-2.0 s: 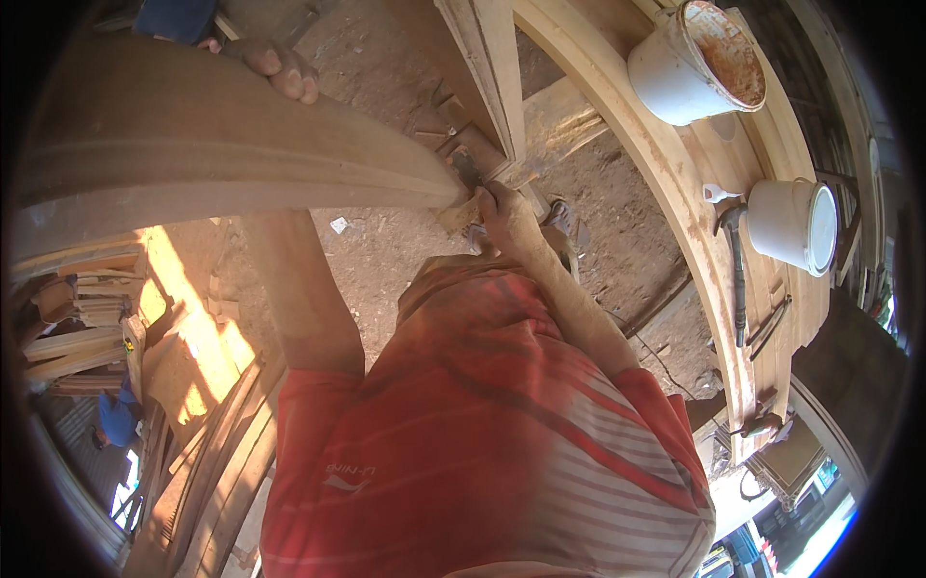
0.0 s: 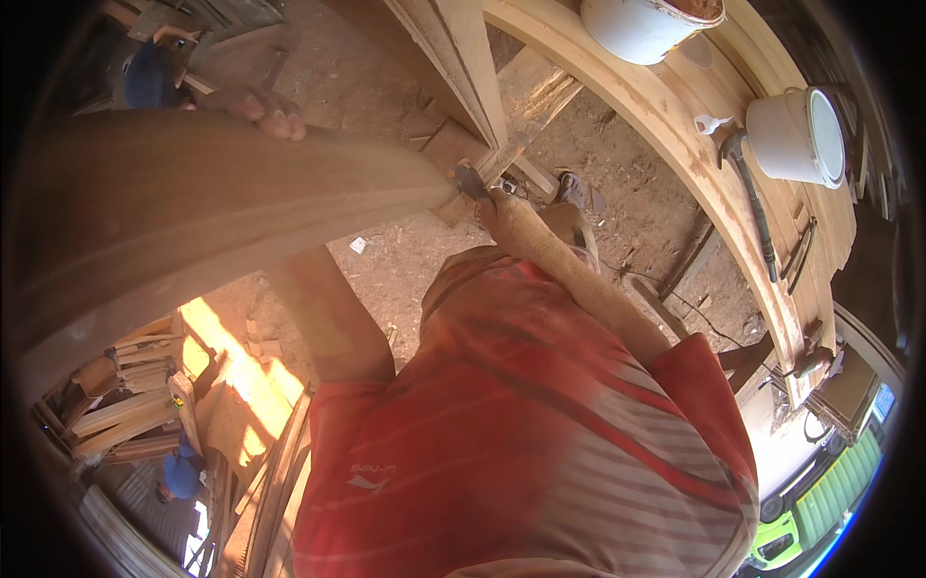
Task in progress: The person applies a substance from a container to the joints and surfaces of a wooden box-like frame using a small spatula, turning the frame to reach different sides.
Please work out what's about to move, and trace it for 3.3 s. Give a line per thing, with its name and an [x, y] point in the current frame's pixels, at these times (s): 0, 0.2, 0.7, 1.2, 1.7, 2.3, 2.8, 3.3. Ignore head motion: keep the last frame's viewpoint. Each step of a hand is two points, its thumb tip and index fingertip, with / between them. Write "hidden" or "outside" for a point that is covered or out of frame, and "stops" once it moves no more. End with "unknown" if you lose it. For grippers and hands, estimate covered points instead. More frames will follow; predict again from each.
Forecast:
wooden box-like frame: [282, 181] [286, 185] [277, 182] [272, 178] [269, 183] [307, 192] [286, 199] [275, 215]
small metal spatula: [473, 184] [472, 184] [483, 182] [634, 80] stops
small white glue bottle: [709, 124] [709, 124] [709, 124] [709, 124] [709, 124] [709, 124] [684, 144] [490, 187]
left hand: [210, 147]/[240, 113] [200, 155]/[231, 116] [198, 145]/[222, 112] [175, 169]/[199, 133] [155, 182]/[170, 172] [153, 205]/[162, 216] [170, 201]/[179, 182] [180, 211]/[192, 169]
right hand: [479, 196]/[484, 197] [483, 206]/[491, 207] [495, 206]/[500, 206] [647, 110]/[643, 87] [668, 113]/[678, 97] [689, 139]/[716, 146] [675, 151]/[682, 147] [502, 200]/[506, 190]

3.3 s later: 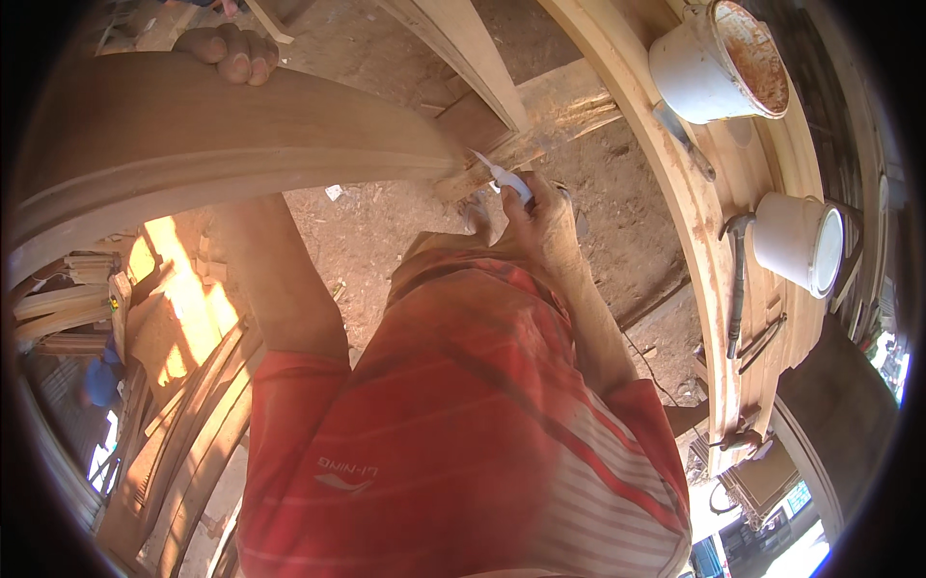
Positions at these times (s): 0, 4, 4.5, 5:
small white glue bottle: [508, 181] [422, 203] [407, 208] [423, 197]
right hand: [511, 196]/[516, 188] [505, 173]/[512, 177] [510, 176]/[518, 180] [534, 173]/[530, 176]

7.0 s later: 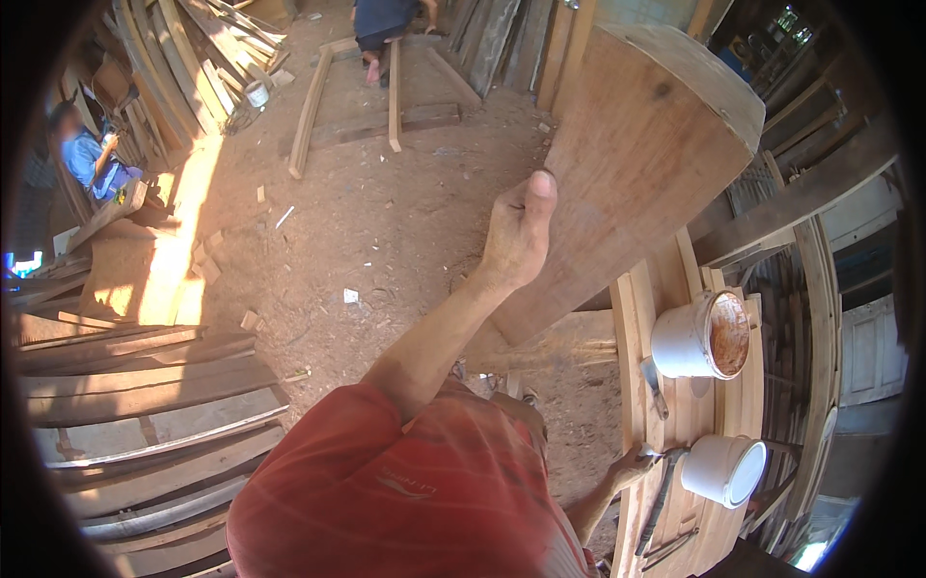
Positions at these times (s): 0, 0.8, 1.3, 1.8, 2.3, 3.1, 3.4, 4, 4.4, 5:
wooden box-like frame: [629, 173] [657, 206] [658, 221] [659, 214] [634, 204] [639, 213] [638, 202] [600, 284] [623, 280] [721, 338]
left hand: [538, 174]/[544, 217] [552, 209]/[549, 241] [553, 224]/[553, 248] [549, 216]/[547, 246] [542, 200]/[552, 229] [530, 215]/[538, 243] [542, 212]/[549, 234] [477, 197]/[508, 159] [487, 231]/[496, 216] [674, 280]/[675, 197]
right hand: [640, 444]/[641, 449] [610, 434]/[611, 440] [739, 127]/[738, 116] [576, 2]/[636, 50] outside/[649, 80] outside unknown

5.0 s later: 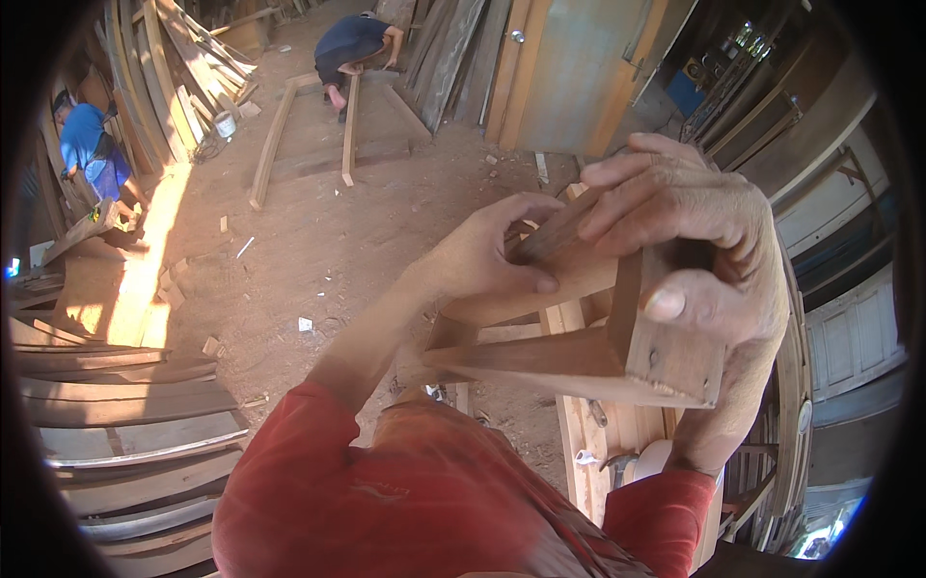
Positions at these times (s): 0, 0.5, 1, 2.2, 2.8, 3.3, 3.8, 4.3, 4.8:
wooden box-like frame: [579, 311] [615, 288] [516, 292] [359, 259] [367, 250] [378, 230] [348, 261] [346, 247] [337, 258]
left hand: [549, 271]/[548, 198] [576, 279]/[570, 244] [502, 256]/[487, 225] [297, 305]/[301, 275] [349, 273]/[341, 249] [331, 252]/[329, 236] [281, 284]/[298, 267] [295, 278]/[301, 267] [287, 282]/[309, 270]
right hand: [646, 333]/[610, 244] [776, 294]/[746, 243] [675, 231]/[617, 198] [619, 338]/[624, 334] [634, 354]/[633, 350] [653, 350]/[653, 349] [661, 350]/[658, 350] [489, 353]/[489, 353] [473, 352]/[473, 339]

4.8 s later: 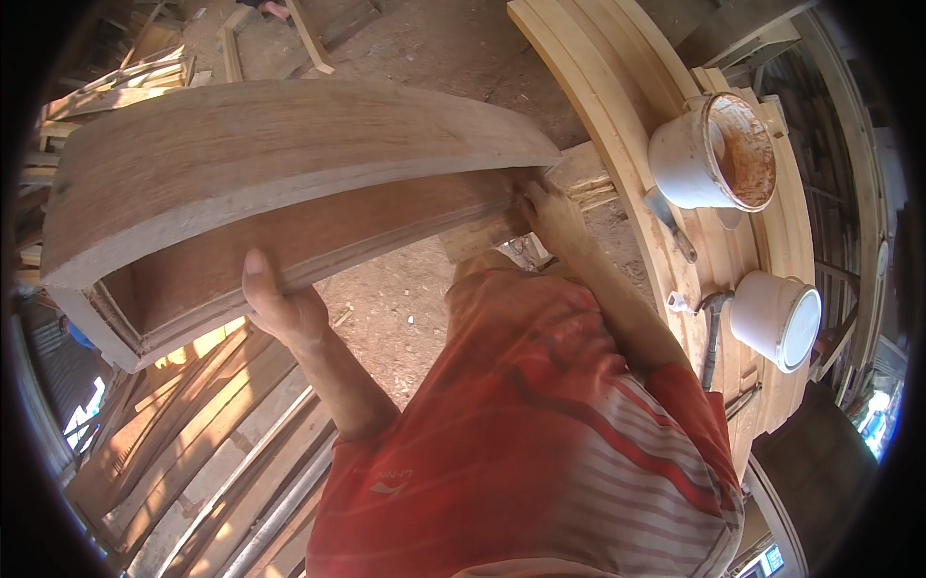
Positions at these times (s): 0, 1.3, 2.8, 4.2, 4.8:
wooden box-like frame: [289, 188] [291, 160] [297, 161] [306, 134] [297, 137]
left hand: [248, 256]/[268, 221] [293, 230]/[299, 228] [280, 199]/[269, 182] [297, 178]/[269, 136] [295, 180]/[269, 142]
right hand: [521, 199]/[517, 182] [510, 191]/[498, 175] [537, 205]/[521, 197] [515, 196]/[500, 176] [508, 203]/[503, 178]

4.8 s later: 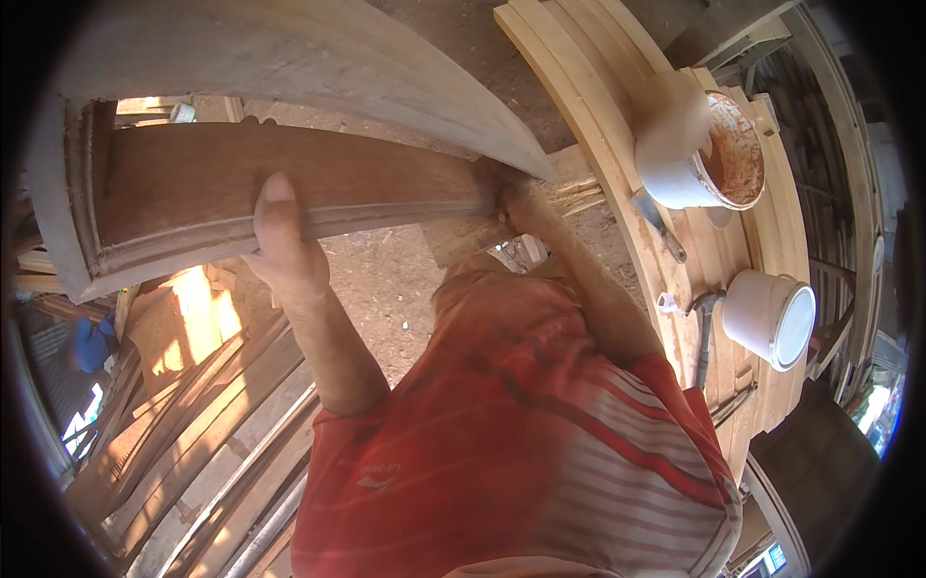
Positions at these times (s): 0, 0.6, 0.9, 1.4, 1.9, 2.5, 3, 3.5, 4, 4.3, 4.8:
wooden box-like frame: [282, 144] [285, 128] [311, 138] [299, 190] [287, 190] [273, 205] [293, 214] [319, 237] [327, 229] [335, 219] [357, 212]
small metal spatula: [658, 225] [658, 225] [658, 225] [656, 222] [644, 220] [589, 150] hidden hidden hidden hidden hidden
left hand: [280, 185]/[256, 149] [308, 199]/[266, 167] [286, 220]/[263, 196] [259, 259]/[262, 238] [277, 265]/[267, 242] [299, 265]/[284, 247] [329, 275]/[323, 257] [346, 292]/[344, 275] [335, 295]/[333, 277] [335, 298]/[333, 279] [337, 303]/[335, 284]
right hand: [495, 206]/[491, 182] [500, 194]/[490, 187] [521, 214]/[516, 207] [661, 245]/[674, 233] [652, 249]/[657, 241] [597, 171]/[603, 161] unknown

